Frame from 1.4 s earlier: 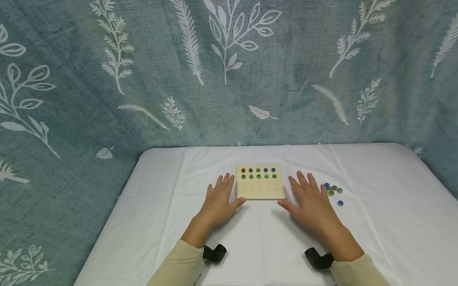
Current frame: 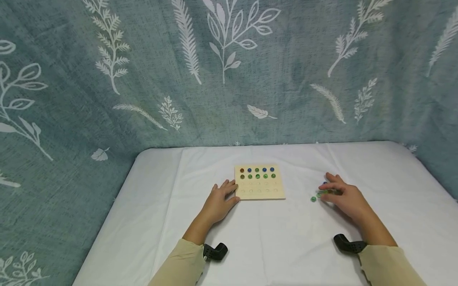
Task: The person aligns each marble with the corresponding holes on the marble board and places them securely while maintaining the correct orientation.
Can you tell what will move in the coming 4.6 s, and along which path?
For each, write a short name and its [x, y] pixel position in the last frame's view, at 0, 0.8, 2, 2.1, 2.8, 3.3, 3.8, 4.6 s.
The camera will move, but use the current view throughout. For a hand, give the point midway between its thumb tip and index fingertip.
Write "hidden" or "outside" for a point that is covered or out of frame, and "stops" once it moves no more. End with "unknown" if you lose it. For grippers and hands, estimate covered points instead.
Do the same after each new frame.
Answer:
green glass marble: [319, 195] [319, 195] [290, 177] [288, 177] [276, 181] stops
right hand: [320, 189] [317, 192] [292, 175] [290, 175] [279, 178] [277, 180] [277, 180] [313, 168]

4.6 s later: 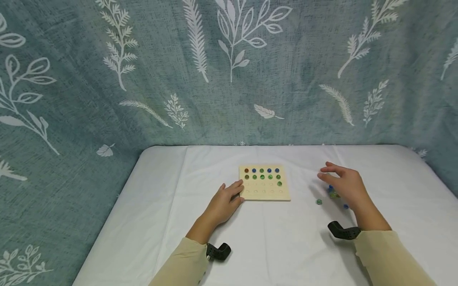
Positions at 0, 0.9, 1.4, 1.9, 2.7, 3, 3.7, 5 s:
amber glass marble: [338, 196] [338, 196] [339, 195] [338, 195] [338, 195] [336, 190] [290, 181] [281, 191]
right hand: [319, 170] [337, 190] [335, 194] [336, 194] [334, 192] [334, 186] [292, 180] [282, 189]

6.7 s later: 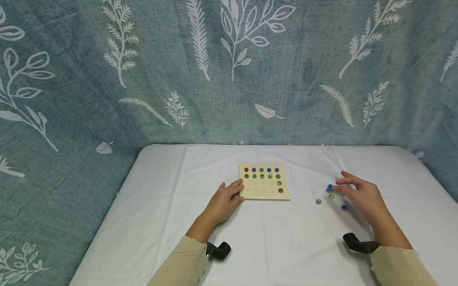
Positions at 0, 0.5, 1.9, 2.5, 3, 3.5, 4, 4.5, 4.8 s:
green glass marble: [342, 193] [342, 193] [342, 193] [341, 193] [318, 181] [280, 180] [273, 180] stops
right hand: [333, 183] [346, 188] [341, 192] [341, 191] [320, 177] [284, 179] [277, 179] stops

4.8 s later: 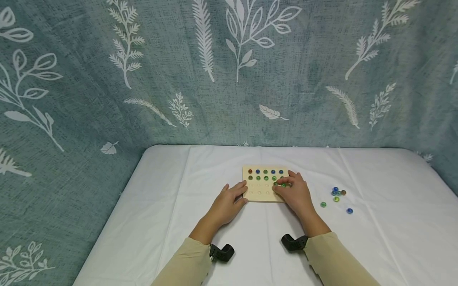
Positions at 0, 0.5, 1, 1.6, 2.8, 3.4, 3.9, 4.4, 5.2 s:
green glass marble: [323, 204] [323, 204] [323, 204] [323, 204] [323, 204] [323, 202] [323, 201] [314, 191] [273, 182]
right hand: [279, 184] [279, 183] [279, 184] [286, 179] [325, 200] [322, 202] [323, 200] [314, 191] [277, 181]

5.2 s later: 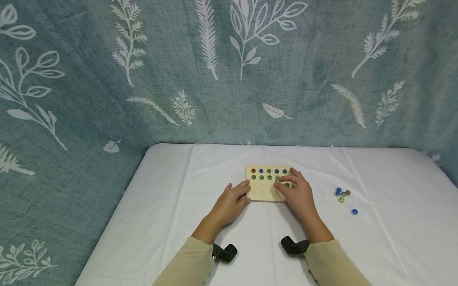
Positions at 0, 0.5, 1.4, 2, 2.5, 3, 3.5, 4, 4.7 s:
blue glass marble: [337, 193] [337, 193] [337, 193] [337, 193] [337, 193] [337, 193] [336, 194] [336, 194] [311, 179]
right hand: [280, 180] [275, 182] [275, 182] [304, 176] [341, 181] [337, 189] [335, 192] [334, 192] [312, 177]

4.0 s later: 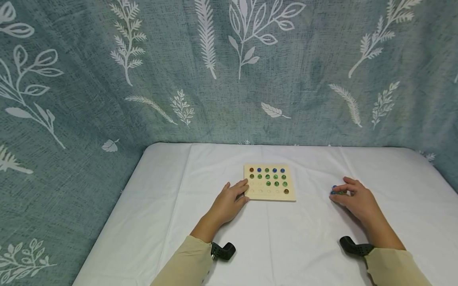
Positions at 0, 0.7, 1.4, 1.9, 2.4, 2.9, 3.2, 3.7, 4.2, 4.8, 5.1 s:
blue glass marble: [333, 192] [308, 178] [268, 179] [263, 180] [261, 181] stops
right hand: [331, 191] [309, 176] [273, 178] [267, 179] [265, 180] unknown

